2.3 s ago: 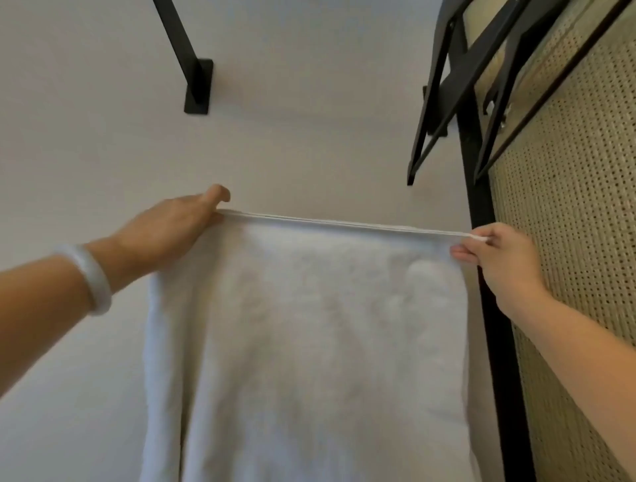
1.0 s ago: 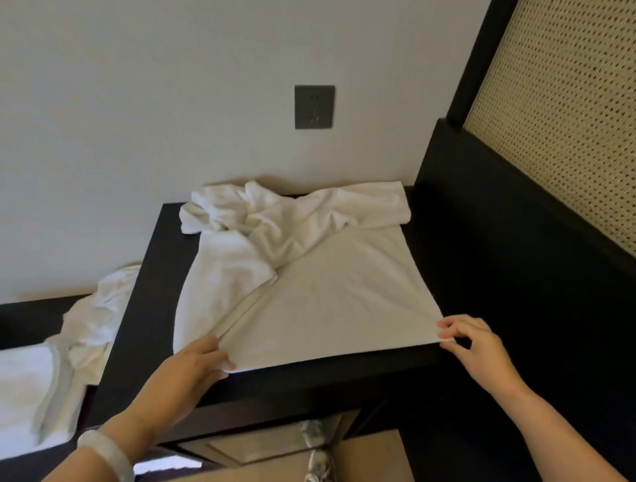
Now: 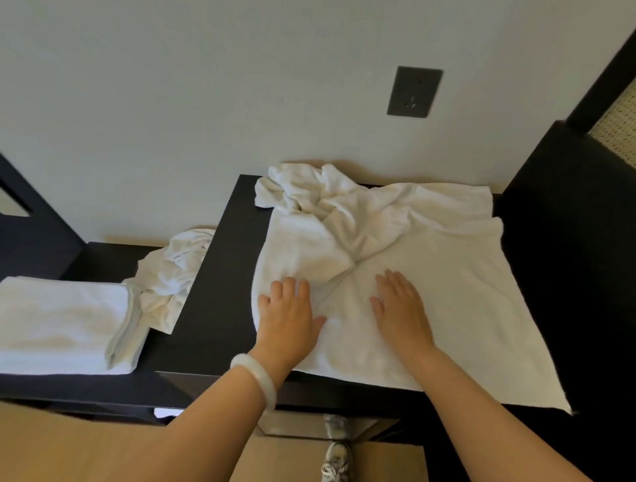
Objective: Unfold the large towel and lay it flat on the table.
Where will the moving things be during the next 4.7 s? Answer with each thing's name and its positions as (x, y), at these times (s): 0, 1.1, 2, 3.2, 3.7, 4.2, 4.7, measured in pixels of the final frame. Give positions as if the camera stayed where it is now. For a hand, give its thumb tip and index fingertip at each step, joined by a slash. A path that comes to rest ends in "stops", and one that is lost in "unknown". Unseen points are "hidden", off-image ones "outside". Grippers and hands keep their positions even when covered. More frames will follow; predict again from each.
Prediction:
large white towel: (383, 278) (343, 271) (342, 274) (340, 277) (343, 278) stops
left hand: (322, 318)/(300, 289) (145, 342)/(140, 327) (140, 337)/(153, 317) (132, 339)/(141, 353) (213, 373)/(213, 360) (205, 380)/(205, 366) (198, 364)/(200, 357)
right hand: (374, 292)/(380, 275) (355, 302)/(362, 279) (352, 303)/(361, 278) stops

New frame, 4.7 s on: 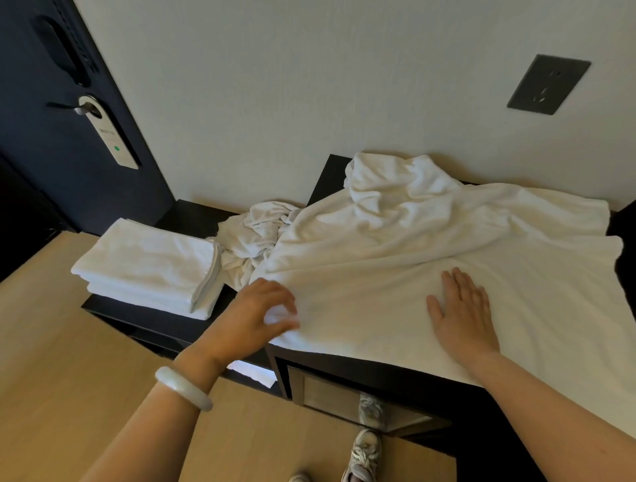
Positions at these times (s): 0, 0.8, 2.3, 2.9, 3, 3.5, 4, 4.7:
large white towel: (442, 273) (458, 283) (445, 289) (434, 284) (432, 284) (430, 277) (429, 282) (444, 290)
left hand: (300, 322)/(298, 316) (370, 284)/(362, 262) (352, 265)/(344, 241) (319, 209)/(310, 217) (327, 199)/(322, 215) (304, 189)/(298, 205) (357, 223)/(348, 213) (397, 257)/(393, 234)
right hand: (433, 295)/(449, 271) (473, 314)/(480, 301) (445, 281)/(449, 269) (433, 264)/(433, 257) (430, 263)/(431, 250) (431, 261)/(432, 237) (429, 261)/(433, 237) (466, 259)/(459, 242)

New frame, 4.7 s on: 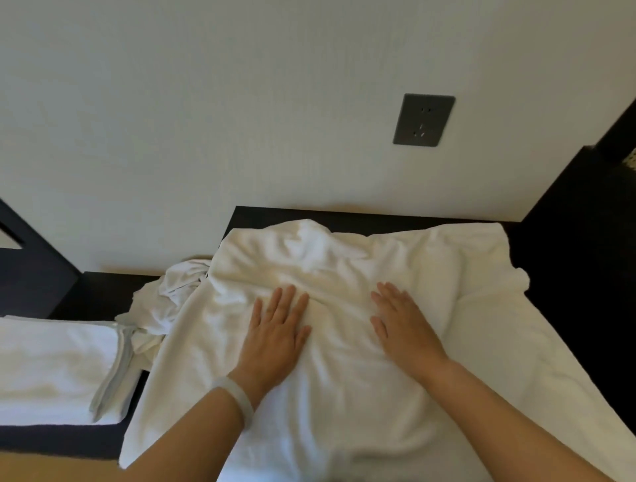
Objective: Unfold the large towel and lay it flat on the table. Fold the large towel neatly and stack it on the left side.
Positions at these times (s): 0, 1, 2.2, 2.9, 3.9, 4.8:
large white towel: (363, 353) (351, 327) (342, 326) (321, 288) (309, 290) (338, 288)
left hand: (307, 325)/(303, 294) (263, 313)/(260, 284) (245, 265)/(225, 250) (212, 178)/(221, 176) (214, 216)/(215, 218) (308, 260)/(299, 252)
right hand: (376, 317)/(374, 290) (355, 308)/(354, 287) (355, 282)/(354, 261) (381, 202)/(385, 197) (367, 211)/(377, 219) (326, 251)/(338, 234)

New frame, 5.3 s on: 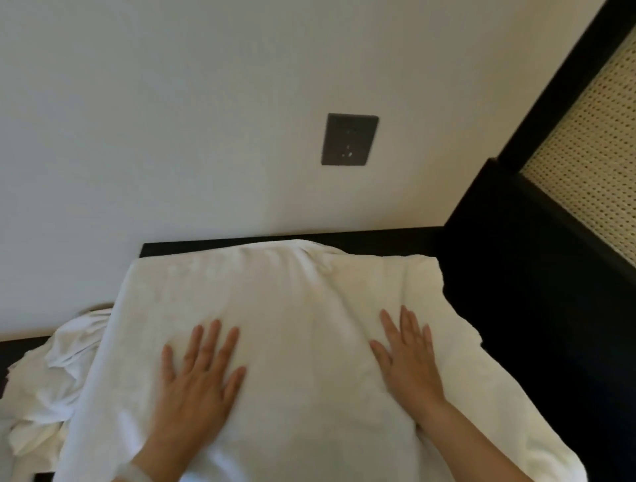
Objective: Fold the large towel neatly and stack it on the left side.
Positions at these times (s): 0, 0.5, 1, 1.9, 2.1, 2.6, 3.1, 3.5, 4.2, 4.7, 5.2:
large white towel: (298, 378) (301, 371) (292, 321) (286, 336) (285, 329) (347, 311) (360, 304) (365, 296) (346, 295) (341, 295) (333, 301)
left hand: (237, 363)/(229, 342) (293, 344)/(283, 326) (365, 272)/(368, 255) (364, 320)/(372, 319) (370, 299)/(377, 303) (397, 245)/(390, 244) (399, 241)/(402, 246) (401, 235)/(394, 242) (390, 246)/(376, 248) (363, 242)/(349, 240) (340, 237)/(334, 241)
right hand: (378, 340)/(387, 308) (403, 320)/(401, 312) (414, 284)/(428, 271) (410, 286)/(427, 281) (408, 274)/(415, 272) (426, 245)/(423, 242) (418, 248)/(412, 243) (420, 233)/(417, 244) (424, 243)/(425, 235) (440, 233)/(437, 229) (434, 231)/(431, 227)

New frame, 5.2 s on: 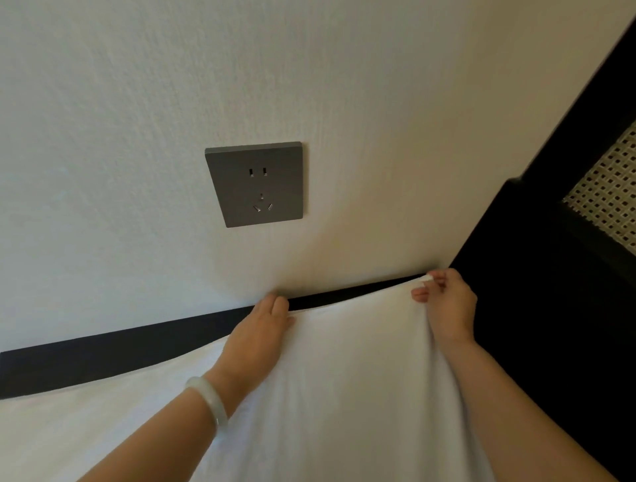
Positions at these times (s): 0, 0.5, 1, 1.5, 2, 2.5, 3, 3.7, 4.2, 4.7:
large white towel: (283, 417) (230, 429) outside outside outside outside outside (249, 478) (226, 447) (212, 464)
left hand: (291, 313)/(284, 318) (334, 384)/(311, 361) (339, 375)/(322, 322) (296, 398)/(270, 343) (369, 464)/(344, 405) outside/(374, 455) outside/(359, 476) outside/(219, 447) (173, 397)/(174, 361) (43, 423)/(45, 375)
right hand: (433, 283)/(428, 279) (378, 328)/(393, 288) (382, 336)/(400, 296) (408, 385)/(418, 337) (530, 421)/(517, 399) outside (537, 478)/(546, 455) (289, 419)/(302, 380) (223, 387)/(231, 351) (237, 404)/(253, 362)

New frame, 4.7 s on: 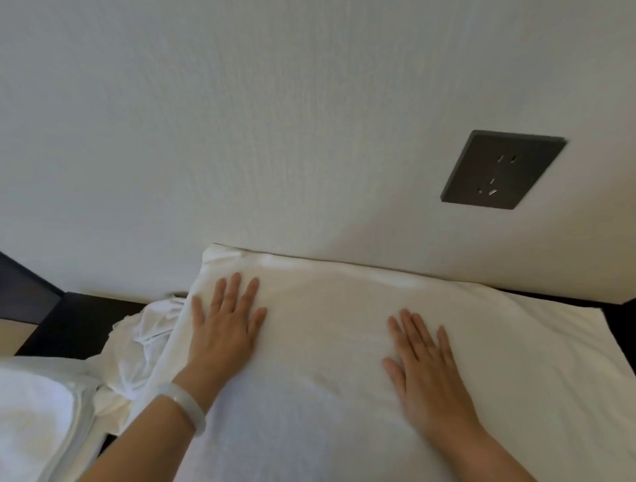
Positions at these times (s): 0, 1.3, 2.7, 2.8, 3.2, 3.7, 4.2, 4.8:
large white towel: (363, 388) outside outside outside outside (361, 477) (374, 446) (365, 449)
left hand: (259, 308)/(251, 276) outside/(333, 452) (225, 439)/(221, 381) (218, 439)/(206, 382) (229, 455)/(228, 396) (217, 443)/(213, 381) (311, 481)/(314, 421) outside/(391, 457)
right hand: (390, 350)/(397, 323) outside/(362, 444) (474, 445)/(496, 404) (473, 437)/(508, 406) (411, 455)/(433, 404) (426, 456)/(444, 400) (344, 467)/(361, 415) outside/(414, 445)

